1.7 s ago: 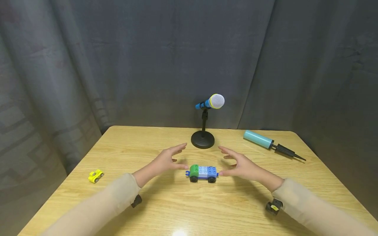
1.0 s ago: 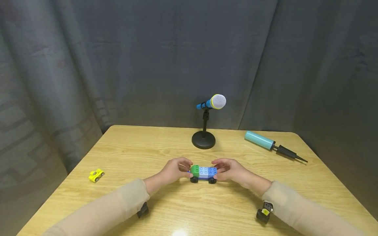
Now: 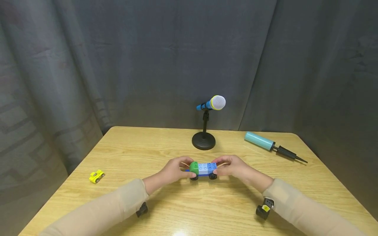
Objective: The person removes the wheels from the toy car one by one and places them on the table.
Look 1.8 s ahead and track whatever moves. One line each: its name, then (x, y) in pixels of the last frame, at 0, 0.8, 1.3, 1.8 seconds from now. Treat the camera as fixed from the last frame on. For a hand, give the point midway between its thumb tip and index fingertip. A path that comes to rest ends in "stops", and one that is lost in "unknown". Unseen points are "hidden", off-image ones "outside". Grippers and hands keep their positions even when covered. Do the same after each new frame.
blue and green toy block car: (203, 169) (201, 161) (200, 157) (199, 152)
black toy wheel: (213, 176) (211, 167) (210, 160) (207, 151)
black toy wheel: (194, 177) (192, 174) (193, 171) (194, 167)
left hand: (197, 170) (206, 164) (206, 159) (204, 155)
right hand: (215, 169) (211, 159) (209, 152) (214, 140)

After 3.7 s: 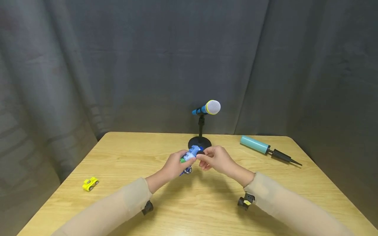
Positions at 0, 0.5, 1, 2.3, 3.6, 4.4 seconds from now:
blue and green toy block car: (191, 155) (186, 155) (185, 152) (186, 147) (190, 149) (191, 149)
black toy wheel: (200, 154) (200, 152) (198, 158) (182, 194) stops
black toy wheel: (188, 170) (185, 169) (183, 166) (186, 160) (189, 162) (190, 162)
left hand: (195, 158) (190, 157) (186, 153) (188, 148) (192, 149) (194, 152)
right hand: (201, 161) (202, 156) (202, 160) (184, 193) (188, 173) (190, 168)

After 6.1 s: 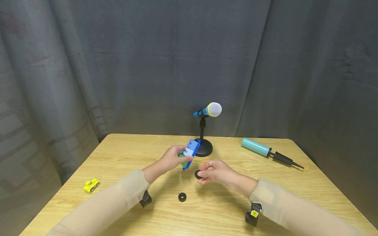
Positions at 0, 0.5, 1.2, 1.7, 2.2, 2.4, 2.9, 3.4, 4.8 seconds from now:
blue and green toy block car: (190, 152) (190, 152) (189, 153) (190, 153) (191, 153) (191, 154) (194, 156) (196, 158) (197, 148)
black toy wheel: (198, 174) (199, 181) (197, 195) (195, 198) stops
left hand: (194, 154) (193, 154) (193, 154) (194, 155) (194, 155) (194, 155) (197, 158) (200, 163) (200, 156)
right hand: (201, 175) (201, 183) (200, 195) (199, 197) (200, 187) (201, 179) (207, 159) (205, 157) (206, 151)

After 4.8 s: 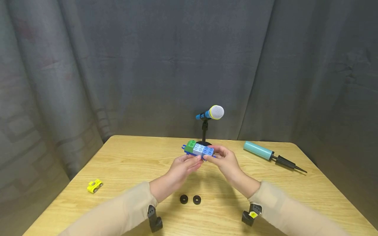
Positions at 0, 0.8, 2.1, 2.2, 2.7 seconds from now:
blue and green toy block car: (199, 150) (195, 157) (199, 167) (200, 164) (198, 162)
black toy wheel: hidden hidden (212, 163) (212, 162) (207, 158)
black toy wheel: hidden (206, 164) (199, 179) (197, 176) (194, 175)
left hand: (202, 158) (200, 157) (201, 167) stops
right hand: (209, 153) (203, 166) (209, 156) (209, 155) (209, 149)

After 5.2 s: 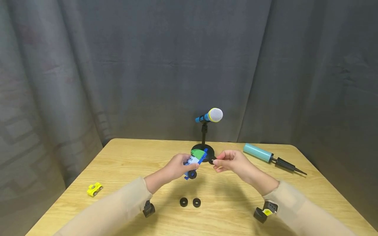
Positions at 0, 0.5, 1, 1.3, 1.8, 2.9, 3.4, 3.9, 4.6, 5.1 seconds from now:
black toy wheel: (213, 161) (214, 172) (214, 190) (213, 198) (212, 202) stops
black toy wheel: (192, 174) (190, 174) (190, 174) (191, 173) (192, 173) (196, 173) (197, 173) (197, 173) (201, 171) (209, 176)
right hand: (217, 165) (218, 175) (217, 190) (216, 198) (216, 203) (204, 179) (196, 179) (196, 181) (201, 179) (213, 180)

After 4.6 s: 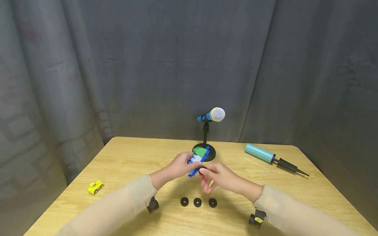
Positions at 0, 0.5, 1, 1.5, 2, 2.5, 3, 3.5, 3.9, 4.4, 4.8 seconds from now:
blue and green toy block car: (198, 159) (195, 160) (197, 162) (192, 163) (193, 165) (196, 166) (200, 165) (201, 164) (203, 165) (202, 158) (203, 154)
black toy wheel: (203, 170) (211, 175) (221, 177) (226, 188) (231, 201) stops
left hand: (202, 165) (200, 164) (201, 166) (197, 168) (198, 170) (201, 171) (204, 168) (206, 167) (206, 168) (201, 158) (193, 154)
right hand: (202, 178) (214, 180) (225, 178) (229, 188) (233, 201) (233, 200) (228, 175) (216, 161) (215, 163) (217, 157) (218, 154)

